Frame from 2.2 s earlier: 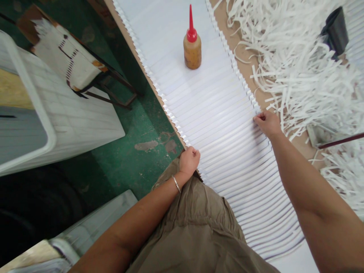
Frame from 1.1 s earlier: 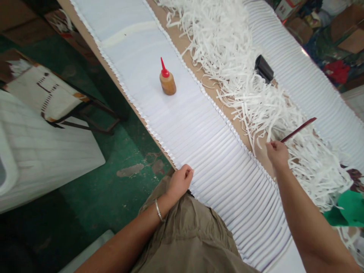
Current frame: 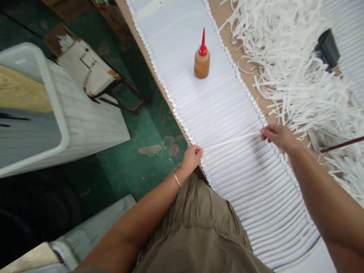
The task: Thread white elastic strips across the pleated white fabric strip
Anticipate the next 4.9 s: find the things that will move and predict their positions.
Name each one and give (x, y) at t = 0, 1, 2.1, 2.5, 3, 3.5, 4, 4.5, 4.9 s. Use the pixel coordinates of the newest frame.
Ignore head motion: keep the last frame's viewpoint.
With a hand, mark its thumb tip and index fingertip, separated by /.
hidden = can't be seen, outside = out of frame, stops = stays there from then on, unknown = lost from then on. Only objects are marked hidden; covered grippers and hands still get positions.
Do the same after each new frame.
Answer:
white elastic strip: (231, 140) (229, 132) (227, 134) (228, 134) (227, 133) (230, 132) hidden hidden hidden
white elastic strip: hidden hidden hidden hidden hidden hidden (265, 95) (247, 160) (225, 153)
left hand: (201, 151)/(201, 154) (201, 148)/(201, 152) (201, 149)/(201, 153) (199, 148)/(200, 152) (200, 148)/(199, 153) (200, 148)/(197, 153) (199, 148)/(198, 154) (241, 160)/(243, 163) (201, 156)/(199, 161)
right hand: (260, 131)/(263, 135) (258, 117)/(259, 119) (256, 118)/(257, 119) (255, 118)/(257, 119) (255, 118)/(257, 119) (263, 115)/(263, 114) (271, 97)/(269, 97) (253, 163)/(253, 166) (251, 152)/(252, 155)

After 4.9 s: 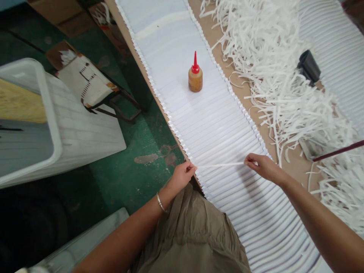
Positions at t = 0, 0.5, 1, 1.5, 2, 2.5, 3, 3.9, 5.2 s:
white elastic strip: (220, 165) (223, 143) (222, 139) (221, 140) (220, 140) hidden hidden hidden hidden
white elastic strip: hidden hidden hidden hidden hidden (252, 101) (235, 164) (220, 141) (217, 135)
left hand: (196, 168)/(194, 173) (194, 157)/(193, 161) (193, 156)/(193, 159) (193, 155)/(193, 159) (193, 155)/(192, 160) (195, 156)/(194, 161) (234, 165)/(235, 172) (192, 154)/(192, 157) (192, 150)/(192, 154)
right hand: (245, 163)/(246, 165) (250, 132)/(252, 133) (249, 124)/(251, 126) (247, 124)/(249, 126) (246, 124)/(248, 125) (255, 109)/(253, 108) (243, 170)/(237, 168) (248, 132)/(250, 133) (244, 121)/(247, 122)

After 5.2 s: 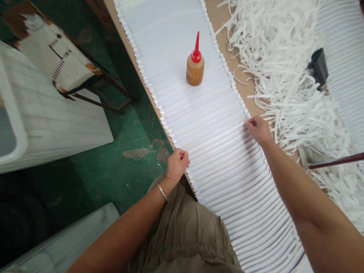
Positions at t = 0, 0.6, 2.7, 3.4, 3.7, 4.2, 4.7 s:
white elastic strip: hidden hidden hidden hidden hidden (262, 140) (230, 166)
left hand: (187, 154)/(187, 158) (186, 153)/(183, 158) (183, 151)/(183, 154) (181, 151)/(182, 154) (181, 150)/(182, 154) (178, 151)/(176, 154) (226, 167)/(226, 174)
right hand: (246, 123)/(248, 125) (255, 117)/(256, 117) unknown

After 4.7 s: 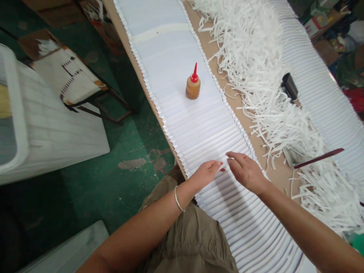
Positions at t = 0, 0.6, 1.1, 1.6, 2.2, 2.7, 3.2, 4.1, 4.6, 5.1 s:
white elastic strip: (225, 164) (208, 161) (209, 137) (208, 134) (207, 136) (206, 135) hidden hidden hidden hidden
white elastic strip: hidden hidden hidden hidden hidden hidden (241, 108) (192, 157) (201, 157) (188, 154)
left hand: (222, 164)/(222, 171) (186, 168)/(185, 172) (180, 150)/(181, 154) (180, 149)/(180, 153) (180, 149)/(181, 153) (180, 149)/(178, 153) (176, 150)/(174, 156) (189, 162)/(189, 162) (177, 158)/(178, 160) (169, 154)/(170, 157)
right hand: (233, 166)/(228, 164) (229, 155)/(233, 159) (234, 126)/(236, 129) (234, 122)/(236, 124) (232, 122)/(234, 124) (231, 122)/(233, 123) (241, 110)/(241, 109) (191, 162)/(189, 157) (237, 158)/(235, 155) (204, 156)/(206, 162)

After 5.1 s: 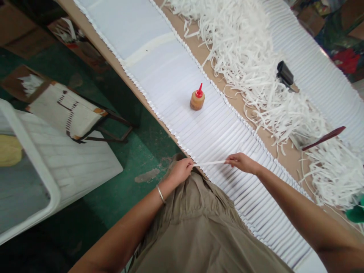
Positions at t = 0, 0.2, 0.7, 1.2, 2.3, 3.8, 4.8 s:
white elastic strip: (209, 163) (218, 155) (220, 138) (219, 136) (216, 137) hidden hidden
white elastic strip: hidden hidden hidden hidden hidden (225, 163) (218, 134)
left hand: (192, 167)/(194, 169) (193, 164)/(194, 167) (195, 156)/(196, 159) (195, 155)/(196, 159) (195, 155)/(195, 158) (210, 164)/(209, 169) (192, 152)/(192, 155)
right hand: (225, 162)/(226, 166) (241, 149)/(242, 151) (242, 124)/(244, 125) (240, 120)/(242, 121) (235, 120)/(236, 121) (240, 163)/(238, 167) (239, 118)/(240, 120)

